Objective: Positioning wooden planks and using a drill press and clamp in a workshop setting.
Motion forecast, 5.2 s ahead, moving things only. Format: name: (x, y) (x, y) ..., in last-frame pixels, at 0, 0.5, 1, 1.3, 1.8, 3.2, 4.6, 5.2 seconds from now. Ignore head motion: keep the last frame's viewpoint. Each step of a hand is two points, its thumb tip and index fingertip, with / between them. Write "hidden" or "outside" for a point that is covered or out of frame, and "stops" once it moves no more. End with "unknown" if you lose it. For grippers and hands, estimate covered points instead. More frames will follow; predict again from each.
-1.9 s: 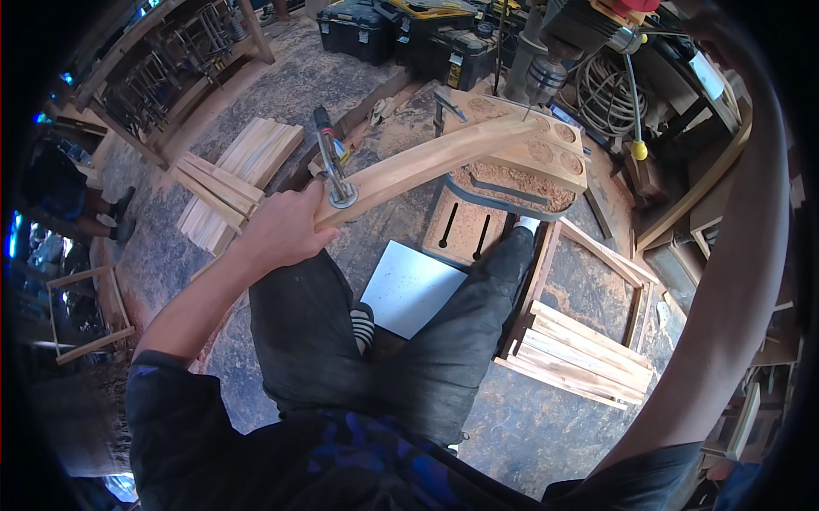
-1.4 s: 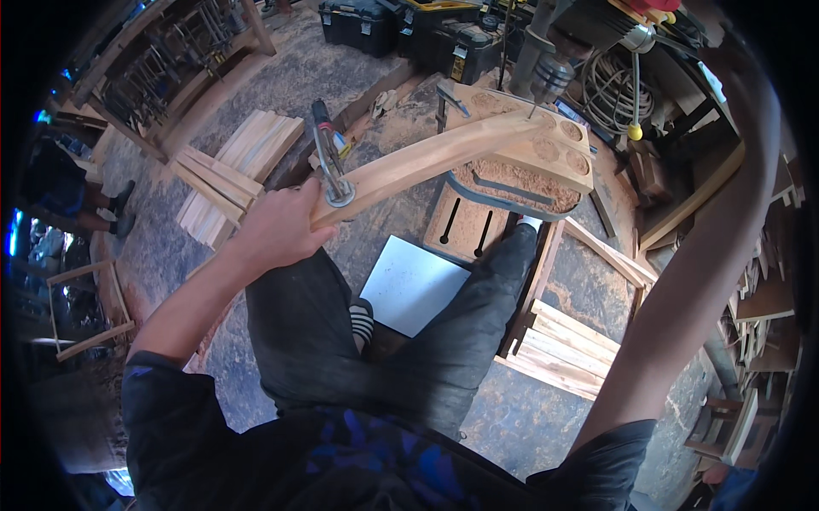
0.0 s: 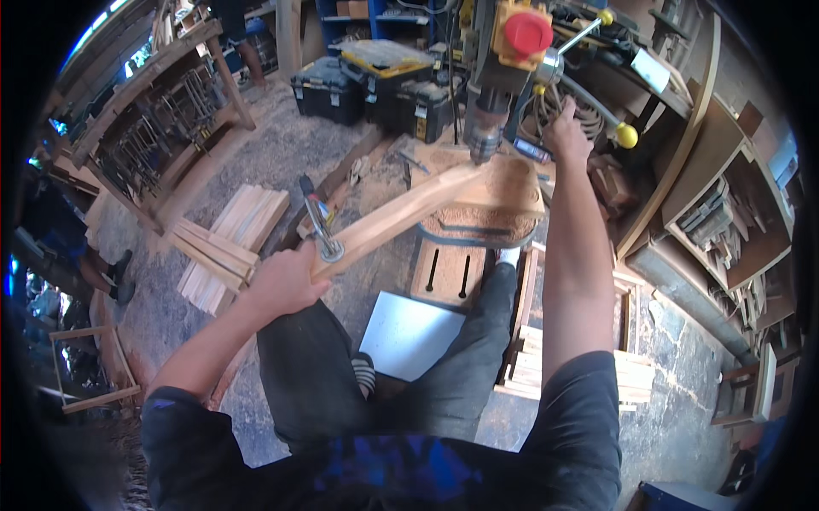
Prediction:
paired curved wooden planks: (358, 238) (360, 233) (359, 237) (355, 252) (392, 322) (417, 338) (420, 378) (436, 370)
locking C-clamp with red grips: (317, 220) (317, 216) (318, 219) (310, 241) (323, 315) (347, 312) (440, 427) (461, 409)
drill press feed handle with yellow knobs: (553, 68) (553, 66) (560, 70) (593, 129) stops
left hand: (323, 283)/(307, 256) (326, 285)/(306, 256) (324, 286)/(303, 257) (316, 307)/(296, 274) (311, 385)/(301, 362) (316, 387)/(308, 362) (386, 404)/(365, 391) (476, 433)/(490, 408)
right hand: (553, 119)/(569, 101) (602, 132)/(602, 106) (633, 47)/(633, 28) (628, 139)/(636, 120) (506, 325)/(496, 264) (516, 339)/(505, 286) (456, 433)/(441, 442) (494, 405)/(468, 422)

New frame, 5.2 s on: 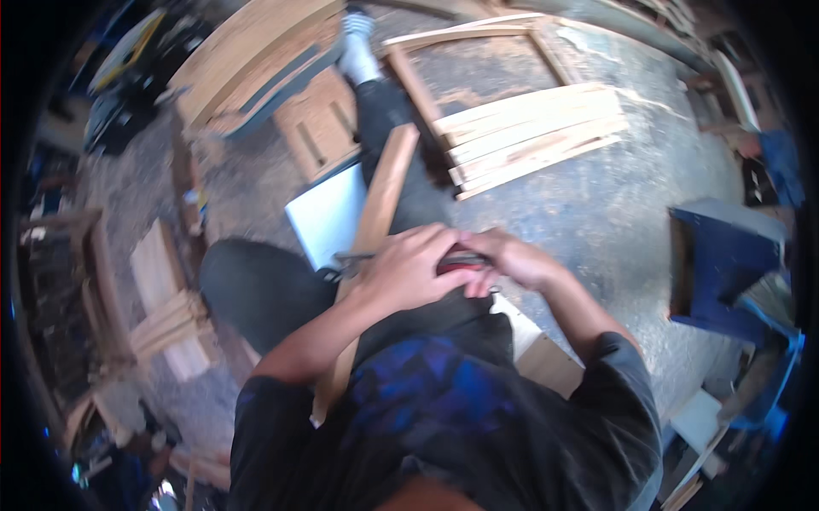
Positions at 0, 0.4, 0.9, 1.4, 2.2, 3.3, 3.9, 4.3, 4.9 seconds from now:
paired curved wooden planks: (369, 245) (383, 264) (379, 261) (371, 266) (544, 109) (362, 300) stops
locking C-clamp with red grips: (429, 262) (399, 225) (363, 212) (358, 204) (615, 134) (348, 244) (341, 256) (342, 256) (368, 269)
left hand: (466, 277)/(459, 237) (410, 218)/(401, 202) (335, 177)/(345, 179) (332, 167)/(357, 169) (368, 254)/(366, 212) (335, 215)/(348, 201) (288, 204)/(318, 205) (303, 187)/(319, 193) (318, 198)/(340, 207)
right hand: (460, 233)/(450, 267) (395, 197)/(403, 211) (355, 187)/(360, 184) (366, 187)/(374, 165) (688, 79)/(673, 112) (318, 211)/(321, 194) (320, 217)/(314, 208) (329, 211)/(323, 204) (356, 223)/(346, 209)

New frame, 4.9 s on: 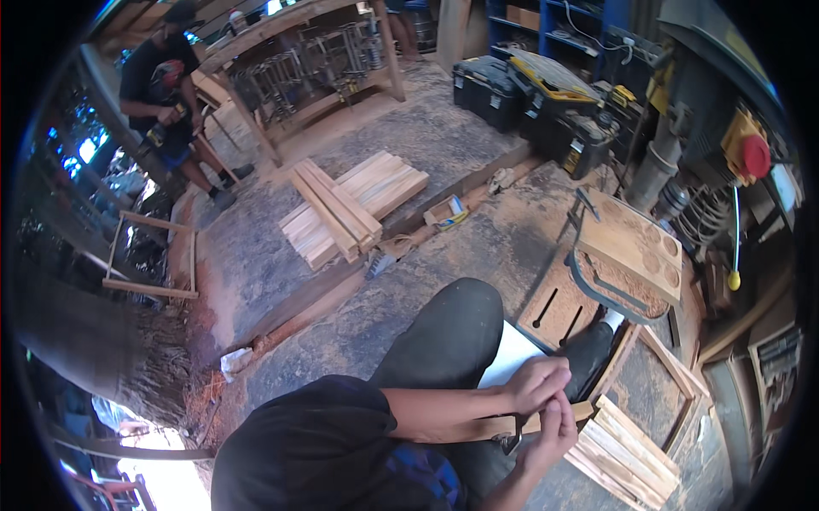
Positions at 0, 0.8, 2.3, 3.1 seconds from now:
paired curved wooden planks: (493, 427) (487, 428) (479, 423) (573, 447)
locking C-clamp with red grips: (522, 423) (512, 391) (509, 336) (498, 365)
left hand: (566, 371)/(555, 383) (550, 338)/(543, 345) (536, 268)/(521, 289) (554, 351)/(546, 361)
right hand: (555, 402)/(555, 387) (568, 379)/(552, 381) (474, 428)/(470, 410) (595, 464)/(597, 443)

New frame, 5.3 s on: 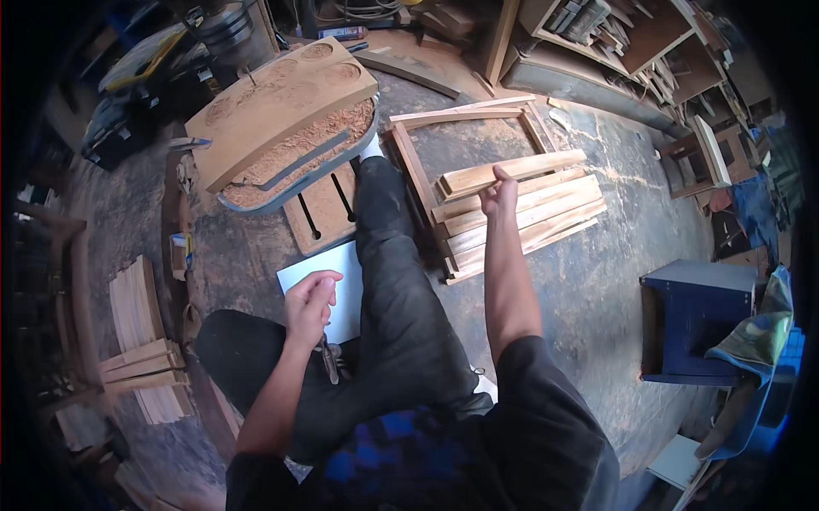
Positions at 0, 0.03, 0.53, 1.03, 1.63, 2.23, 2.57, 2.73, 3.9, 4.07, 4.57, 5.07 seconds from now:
paired curved wooden planks: (514, 171) (515, 173) (517, 181) (521, 186) (520, 185) (514, 186) (517, 188) (516, 188) (517, 180) stops
locking C-clamp with red grips: (325, 351) (326, 351) (328, 350) (328, 350) (387, 252) (417, 237) (409, 236) (382, 253) (339, 317) (335, 318) (342, 315) (346, 312)
left hand: (328, 277)/(339, 277) (328, 277)/(340, 277) (335, 278)/(346, 281) (333, 278)/(344, 281) (435, 207)/(424, 214) (448, 202)/(433, 216) (439, 208)/(426, 221) (418, 202)/(413, 215) unknown
right hand: (491, 168)/(487, 166) (496, 166)/(491, 164) (505, 177)/(497, 173) (494, 187)/(488, 183) (493, 193)/(487, 192) (484, 189)/(490, 178) (452, 206)/(452, 199) (454, 208)/(454, 200) (336, 299)/(333, 317) (334, 302)/(332, 319) (338, 300)/(338, 317) (345, 294)/(345, 316)

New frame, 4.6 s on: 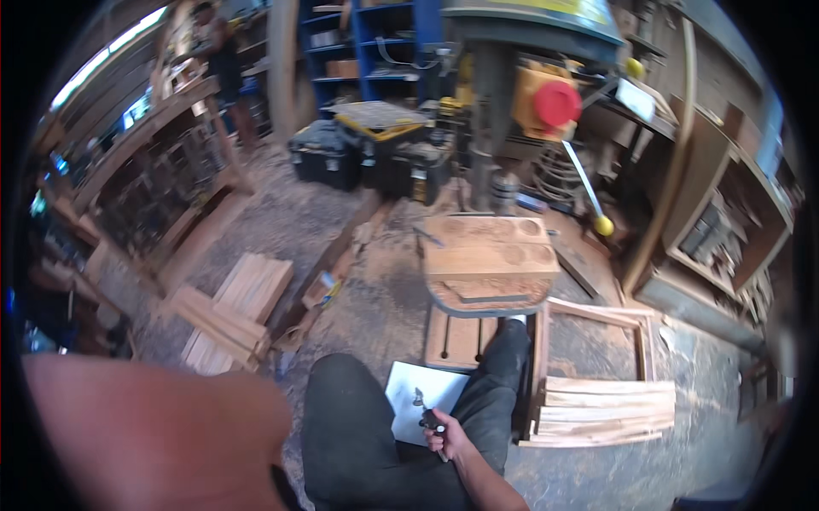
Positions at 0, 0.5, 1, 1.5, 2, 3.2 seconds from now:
locking C-clamp with red grips: (430, 420) (434, 420) (452, 424) (464, 429) (458, 430) (456, 432)
long wooden plank: (211, 333) (211, 333) (211, 333) (215, 336) (234, 362) (319, 360)
right hand: (435, 408)/(426, 420) (444, 407)/(432, 423) (464, 406)/(441, 415) (474, 408)/(455, 420) (467, 408)/(447, 416) (461, 414)/(445, 419)

